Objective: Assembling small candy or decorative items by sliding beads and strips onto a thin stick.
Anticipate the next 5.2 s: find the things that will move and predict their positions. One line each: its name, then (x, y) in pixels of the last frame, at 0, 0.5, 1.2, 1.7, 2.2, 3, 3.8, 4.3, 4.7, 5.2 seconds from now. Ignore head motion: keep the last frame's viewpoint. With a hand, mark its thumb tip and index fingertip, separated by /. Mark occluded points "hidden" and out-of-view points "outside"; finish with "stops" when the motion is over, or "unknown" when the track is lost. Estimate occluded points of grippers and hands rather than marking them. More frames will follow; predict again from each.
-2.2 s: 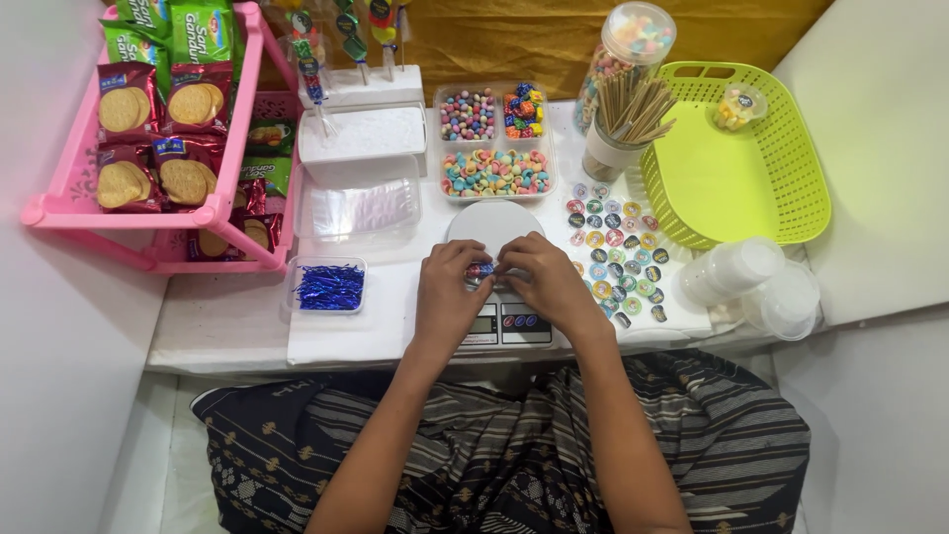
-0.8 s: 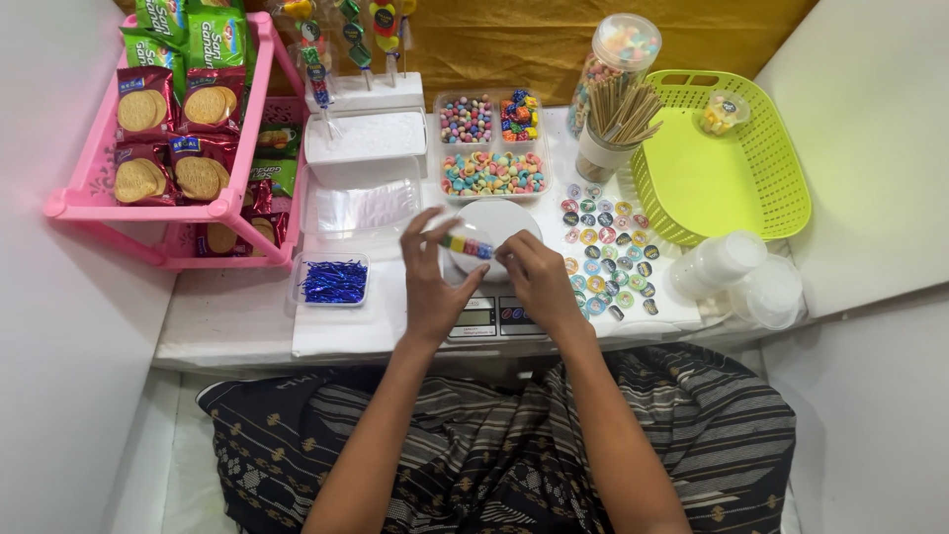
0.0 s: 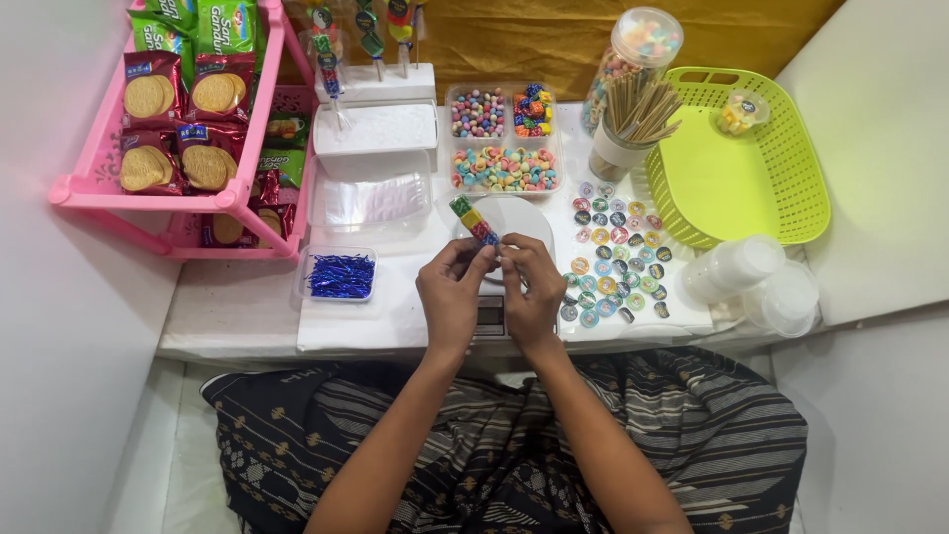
colorful bead skewer in clear wrapper: (477, 224) (487, 226) (495, 224) (497, 224) (507, 224) (500, 224) (520, 215) (466, 245) (463, 242) (471, 234)
left hand: (495, 245)/(494, 250) (496, 248)/(494, 244) (494, 249)/(492, 237) (487, 256)/(485, 238) (487, 256)/(487, 258) (491, 254)/(493, 255) (504, 272)/(515, 243) (442, 229)/(440, 221) (430, 228)/(436, 227) (470, 238)/(463, 241)
right hand: (503, 251)/(495, 255) (498, 254)/(507, 248) (490, 255)/(488, 255) (490, 260)/(487, 255) (501, 259)/(499, 253) (494, 256)/(491, 253) (514, 249)/(509, 245) (486, 267)/(480, 260) (487, 264)/(480, 257) (493, 258)/(487, 253)

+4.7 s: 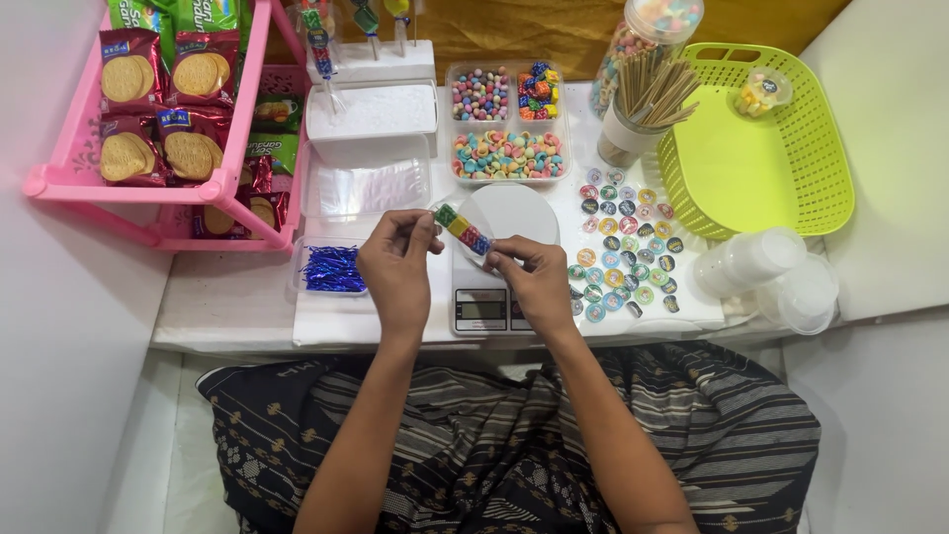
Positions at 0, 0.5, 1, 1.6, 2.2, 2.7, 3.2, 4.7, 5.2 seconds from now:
colorful bead skewer in clear wrapper: (464, 231) (472, 223) (482, 216) (461, 224) (460, 223) (463, 225) (481, 215) (509, 196) (506, 199)
left hand: (429, 217)/(436, 215) (472, 228)/(464, 231) (496, 249)/(492, 246) (484, 256)/(484, 259) (492, 244)/(480, 229) (497, 245)/(484, 239) (479, 245)/(467, 222) (340, 272)/(345, 267) (332, 253)/(339, 253)
right hand: (489, 254)/(481, 247) (495, 248)/(489, 243) (504, 242)/(492, 232) (491, 243)/(481, 228) (490, 245)/(479, 233) (488, 243)/(483, 250) (506, 235)/(493, 252) (530, 215)/(517, 237) (527, 219)/(514, 240)

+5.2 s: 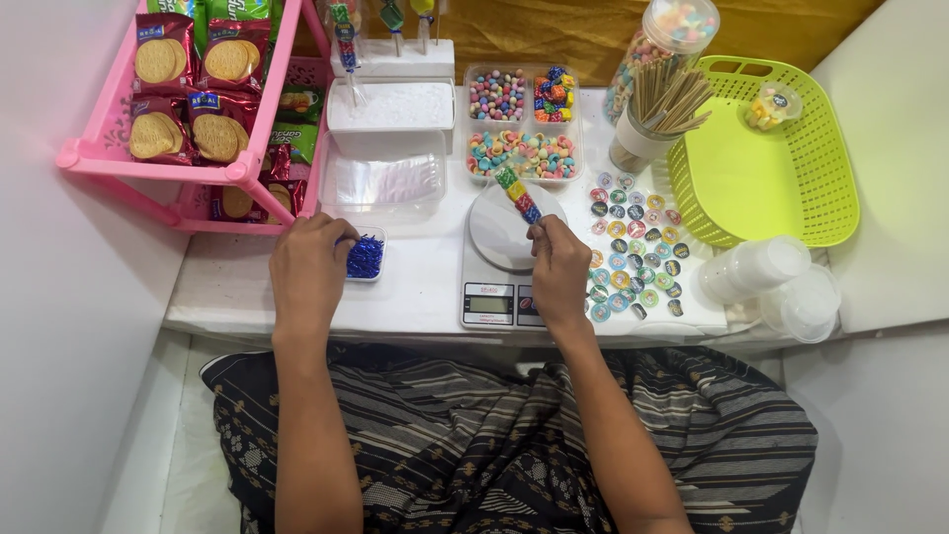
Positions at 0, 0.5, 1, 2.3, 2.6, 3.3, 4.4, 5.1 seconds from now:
colorful bead skewer in clear wrapper: (520, 197) (454, 244) (459, 239) (469, 231) (471, 267) (459, 272) (465, 238) (454, 306)
blue metallic twist tie: (353, 242) (482, 256) (490, 254) (497, 248) (480, 258) (499, 275) (494, 254) (475, 275)
left hand: (348, 244)/(355, 244) (481, 247)/(479, 241) (489, 259)/(483, 247) (493, 248)/(497, 249) (482, 237)/(478, 249) (494, 289)/(495, 282) (457, 255)/(483, 257) (485, 263)/(463, 269)
right hand: (540, 218)/(526, 238) (483, 250)/(475, 268) (490, 253)/(495, 245) (505, 243)/(503, 244) (493, 262)/(488, 261) (507, 272)/(498, 274) (501, 249)/(499, 254) (479, 271)/(479, 273)

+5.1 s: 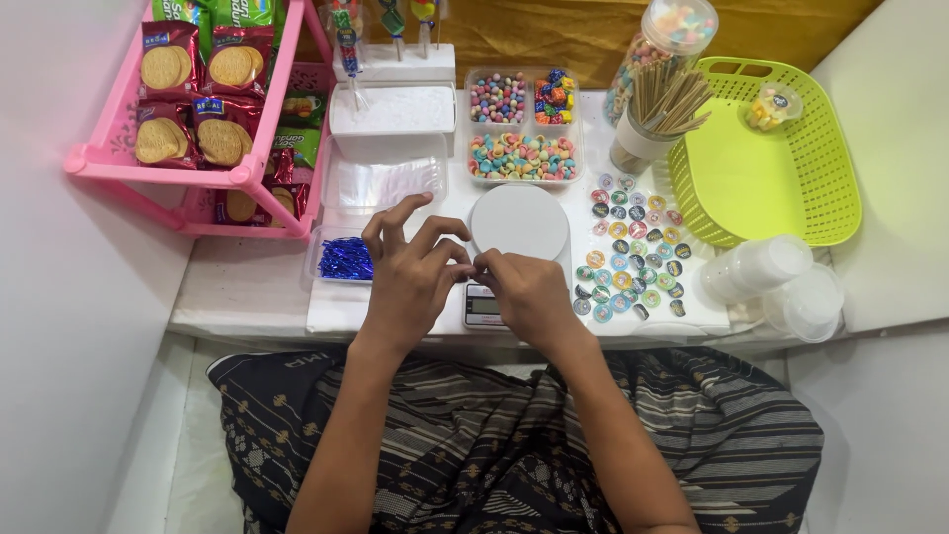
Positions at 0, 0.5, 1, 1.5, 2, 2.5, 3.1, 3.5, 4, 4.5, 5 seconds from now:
colorful bead skewer in clear wrapper: (453, 303) (444, 362) (459, 251) (463, 228) (481, 239) (490, 243) stops
blue metallic twist tie: (473, 273) (477, 329) (498, 260) (490, 253) (484, 271) (489, 278) stops
left hand: (483, 261)/(461, 267) (484, 325)/(472, 330) (500, 268)/(498, 239) (476, 240)/(471, 235) (478, 250)/(485, 239) (474, 254)/(477, 243) (483, 255)/(476, 261) (500, 257)/(486, 239) (496, 255)/(491, 250) stops
right hand: (478, 269)/(477, 271) (481, 335)/(485, 339) (496, 255)/(491, 259) (495, 247)/(492, 256) (491, 252)/(496, 260) (497, 255)/(502, 265) (498, 249)/(502, 268) (500, 250)/(503, 264) (625, 209)/(626, 199) (604, 218)/(607, 212) (604, 221)/(603, 218)

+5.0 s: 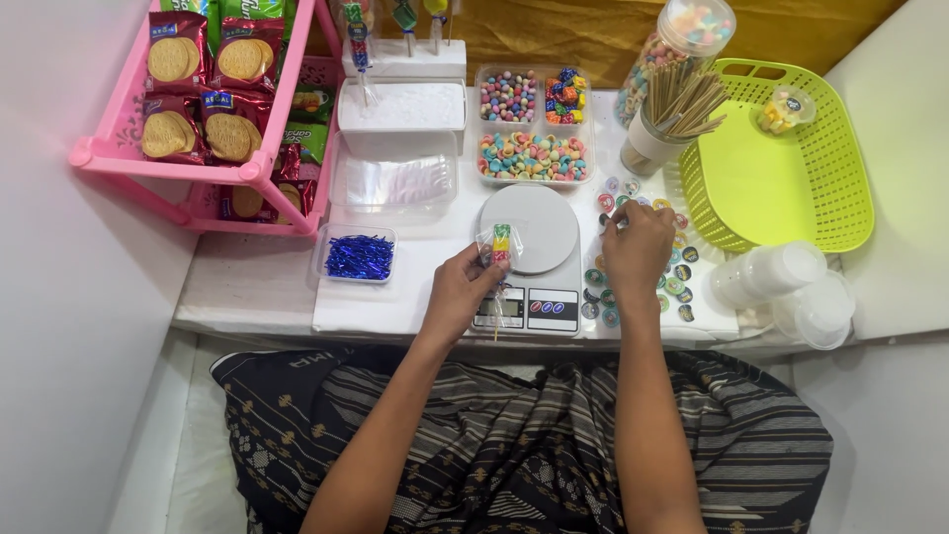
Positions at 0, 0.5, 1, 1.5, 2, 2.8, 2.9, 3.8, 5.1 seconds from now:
colorful bead skewer in clear wrapper: (501, 249) (505, 248) (505, 250) (500, 257) (499, 254) (501, 260) (500, 260) (502, 262) (520, 240)
round dark green sticker: (605, 220) (582, 217) (510, 248) (504, 252) (503, 250) hidden hidden (507, 255) hidden
left hand: (509, 263)/(503, 258) (511, 265)/(503, 258) (512, 270)/(504, 252) (504, 266)/(502, 258) (500, 260)/(500, 252) (500, 263)/(501, 259) (501, 263)/(502, 261) (496, 254)/(502, 264) (514, 226)/(516, 239)
right hand: (613, 225)/(613, 222) (586, 215)/(588, 217) (510, 251)/(516, 250) (505, 258)/(516, 259) (497, 256)/(507, 222) (497, 253)/(500, 233) (497, 254)/(500, 235) (501, 252)/(500, 235) (524, 222)/(520, 229)

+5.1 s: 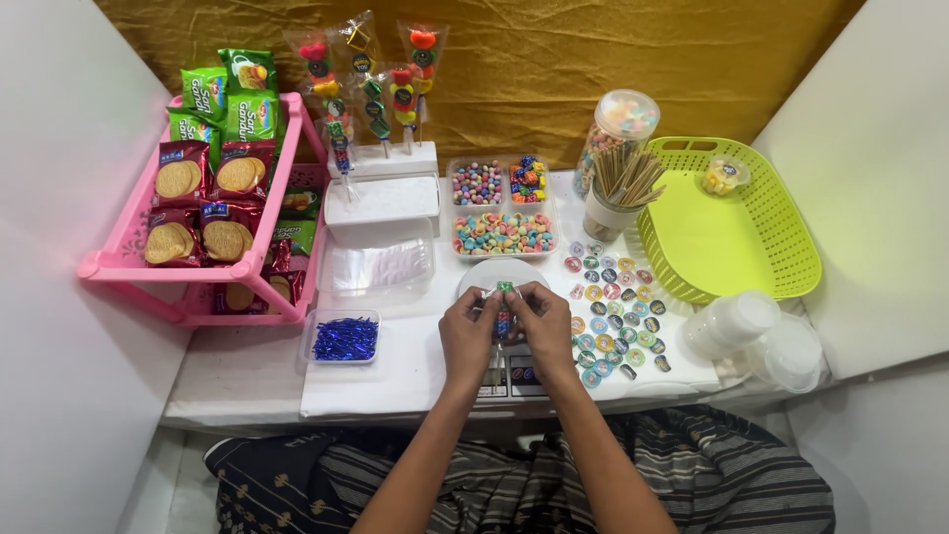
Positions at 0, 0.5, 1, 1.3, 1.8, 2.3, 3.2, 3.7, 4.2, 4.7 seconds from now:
left hand: (497, 296)/(501, 308) (498, 302)/(501, 304) (508, 314)/(502, 308) (503, 310)/(504, 309) (505, 309)/(505, 313) (505, 309)/(503, 311) (504, 311)/(505, 313) stops
right hand: (506, 292)/(504, 298) (502, 297)/(504, 297) (526, 284)/(515, 290) (512, 293)/(511, 291) (510, 292)/(508, 294) (523, 287)/(508, 294) (508, 301)/(506, 299) (508, 301)/(505, 296) (515, 305)/(505, 294) (520, 293)/(505, 285)

